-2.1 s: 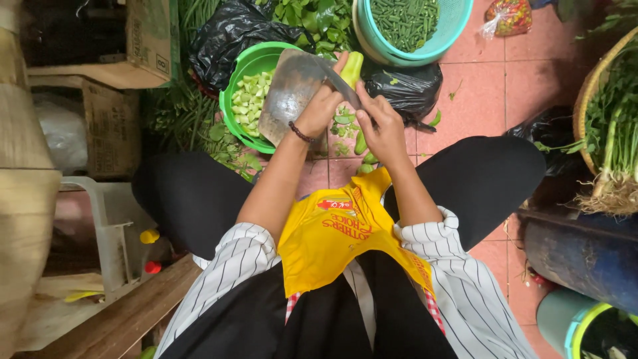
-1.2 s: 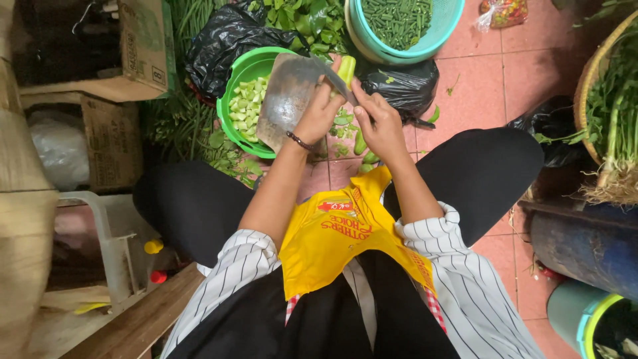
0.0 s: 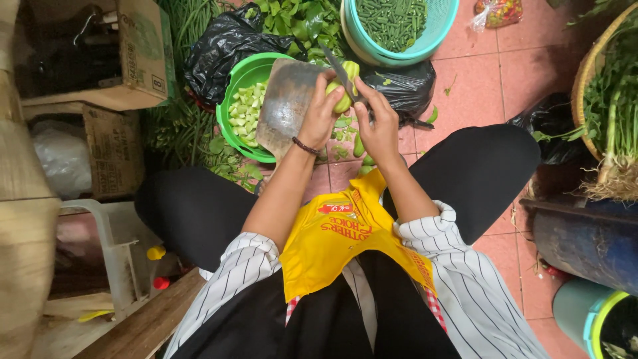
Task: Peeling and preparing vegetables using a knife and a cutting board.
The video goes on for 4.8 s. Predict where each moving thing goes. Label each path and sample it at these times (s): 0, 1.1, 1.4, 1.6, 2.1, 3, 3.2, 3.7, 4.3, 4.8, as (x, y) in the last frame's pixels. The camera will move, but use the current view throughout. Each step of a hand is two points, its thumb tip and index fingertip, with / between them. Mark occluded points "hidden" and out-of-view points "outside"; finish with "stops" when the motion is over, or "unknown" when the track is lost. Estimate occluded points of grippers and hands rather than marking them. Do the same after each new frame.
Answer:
kitchen knife: (342, 75) (331, 90) (352, 67) (367, 75) (333, 83) (326, 89) (354, 60) (344, 62) (373, 64) (365, 99)
pale green chayote: (344, 87) (337, 88) (341, 90) (336, 91) (338, 93) (334, 92) (346, 99) (342, 101) (340, 99) (302, 95)
left hand: (339, 87)/(338, 73) (324, 78)/(336, 75) (331, 80)/(342, 75) (324, 77)/(340, 75) (327, 88)/(337, 82) (320, 80)/(336, 85) (335, 86)/(346, 88) (334, 87)/(343, 85) (333, 77)/(346, 83) (302, 94)/(287, 88)
right hand: (357, 104)/(354, 82) (352, 114)/(344, 92) (366, 99)/(359, 77) (373, 97)/(370, 96) (350, 108)/(345, 87) (344, 114)/(339, 91) (365, 94)/(363, 69) (359, 96)/(358, 73) (379, 86)/(388, 54) (363, 117)/(370, 105)

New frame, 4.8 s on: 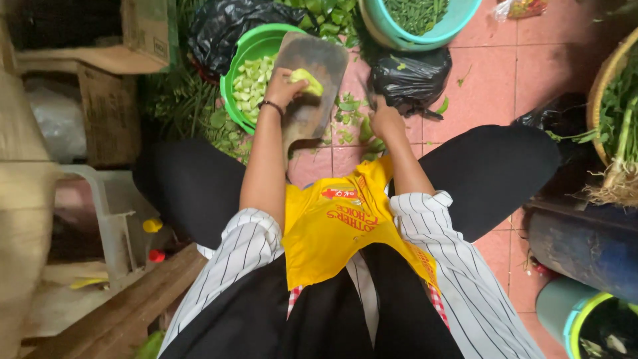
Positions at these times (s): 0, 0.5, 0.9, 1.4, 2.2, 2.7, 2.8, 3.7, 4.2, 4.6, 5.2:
kitchen knife: (372, 94) (368, 94) (316, 91) (313, 98) (319, 97) (345, 87) (344, 88) (326, 101) (323, 101) (321, 102) (320, 107)
pale green chayote: (306, 83) (308, 83) (307, 87) (308, 91) (315, 85) (317, 79) (317, 80) (308, 86) (306, 86) (304, 94) (309, 95)
left hand: (307, 82)/(291, 73) (302, 81)/(268, 64) (302, 83)/(270, 75) (305, 86)/(274, 82) (306, 84)/(275, 78) (302, 88)/(316, 57) (303, 85)/(312, 55) (302, 97)/(306, 81) (304, 95)/(301, 84) (292, 99)/(299, 83) (302, 99)/(273, 73)
right hand: (368, 112)/(376, 100) (371, 115)/(376, 111) (328, 118)/(337, 119) (325, 126)/(334, 125) (330, 120)/(335, 118) (354, 113)/(363, 109) (353, 114)/(362, 113) (341, 124)/(348, 123) (336, 124)/(345, 122) (336, 124)/(344, 121) (344, 123)/(348, 118)

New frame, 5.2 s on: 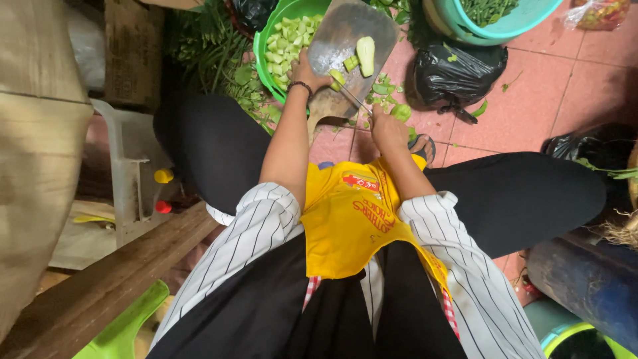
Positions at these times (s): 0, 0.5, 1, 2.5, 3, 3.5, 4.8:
kitchen knife: (352, 97) (350, 99) (355, 91) (346, 96) (365, 83) (368, 89) (350, 96)
pale green chayote: (338, 79) (339, 74) (332, 75) (336, 73) (342, 74) (347, 61) (335, 80)
left hand: (330, 82)/(305, 48) (327, 80)/(300, 45) (324, 88)/(331, 71) (328, 87)/(326, 74) (333, 88)/(333, 72) (307, 60)/(310, 53) (330, 82)/(302, 50)
right hand: (373, 119)/(378, 114) (368, 118)/(372, 112) (368, 120)/(378, 119) (361, 123)/(369, 120) (371, 114)/(377, 115) (376, 117)/(384, 115) (362, 116)/(372, 112)

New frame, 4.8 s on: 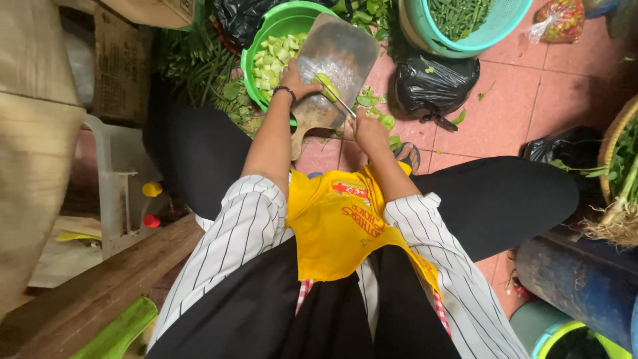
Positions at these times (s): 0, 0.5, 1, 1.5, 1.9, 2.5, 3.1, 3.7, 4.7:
kitchen knife: (341, 102) (341, 104) (341, 98) (352, 96) (345, 104) (346, 107) (345, 100) (342, 105) (334, 115)
left hand: (321, 89)/(294, 58) (324, 89)/(300, 59) (324, 89)/(291, 55) (321, 93)/(321, 78) (320, 97)/(326, 81) (323, 100)/(328, 84) (325, 100)/(326, 83) (318, 103)/(320, 88) (319, 107)/(317, 95)
right hand: (353, 121)/(362, 117) (355, 122)/(362, 117) (352, 117)/(360, 109) (362, 125)/(371, 124) (355, 131)/(364, 131) (357, 131)/(366, 130) (355, 129)/(363, 131) (352, 131)/(360, 129) (345, 142)/(354, 143)

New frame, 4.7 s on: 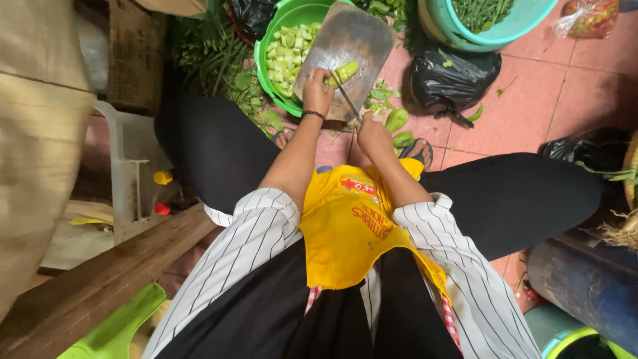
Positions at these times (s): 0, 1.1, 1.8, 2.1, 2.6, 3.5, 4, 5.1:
kitchen knife: (346, 97) (360, 87) (380, 110) (454, 79) (495, 79) (436, 79) (444, 79) (489, 47)
green chayote: (397, 120) (397, 120) (397, 120) (397, 120) (405, 105) (421, 75) (435, 82) (421, 80)
left hand: (331, 90)/(329, 77) (332, 86)/(333, 70) (295, 46)/(291, 40) (373, 62)/(376, 62) (386, 138)/(391, 137) (422, 88)/(424, 70) (429, 65)/(447, 52) (415, 60)/(438, 49)
right hand: (357, 124)/(366, 125) (371, 116)/(379, 114) (391, 135)/(400, 139) (461, 113)/(475, 114) (486, 118)/(486, 109) (444, 109)/(451, 77) (455, 101)/(464, 86) (480, 88)/(491, 58)

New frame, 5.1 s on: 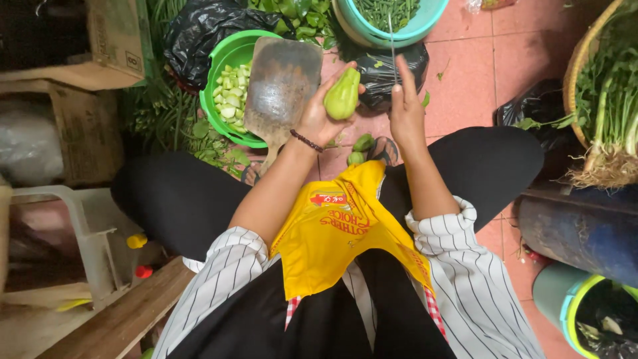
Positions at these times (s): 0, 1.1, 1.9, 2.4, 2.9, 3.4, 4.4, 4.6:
kitchen knife: (393, 52) (322, 89) (350, 112) (339, 106) (304, 96) (306, 97) (313, 95) (315, 99)
green chayote: (343, 95) (330, 86) (295, 77) (296, 87) (297, 89) (298, 91) (288, 91) (285, 87)
left hand: (333, 78)/(352, 63) (319, 72)/(326, 77) (309, 87)/(286, 64) (296, 89)/(251, 71) (300, 94)/(255, 81) (302, 96)/(259, 81) (280, 97)/(283, 82) (266, 93)/(270, 73)
right hand: (397, 89)/(399, 60) (339, 115)/(336, 91) (349, 115)/(364, 124) (340, 120)/(344, 102) (322, 123)/(330, 118) (324, 122)/(330, 118) (330, 118)/(339, 113) (332, 122)/(340, 118)

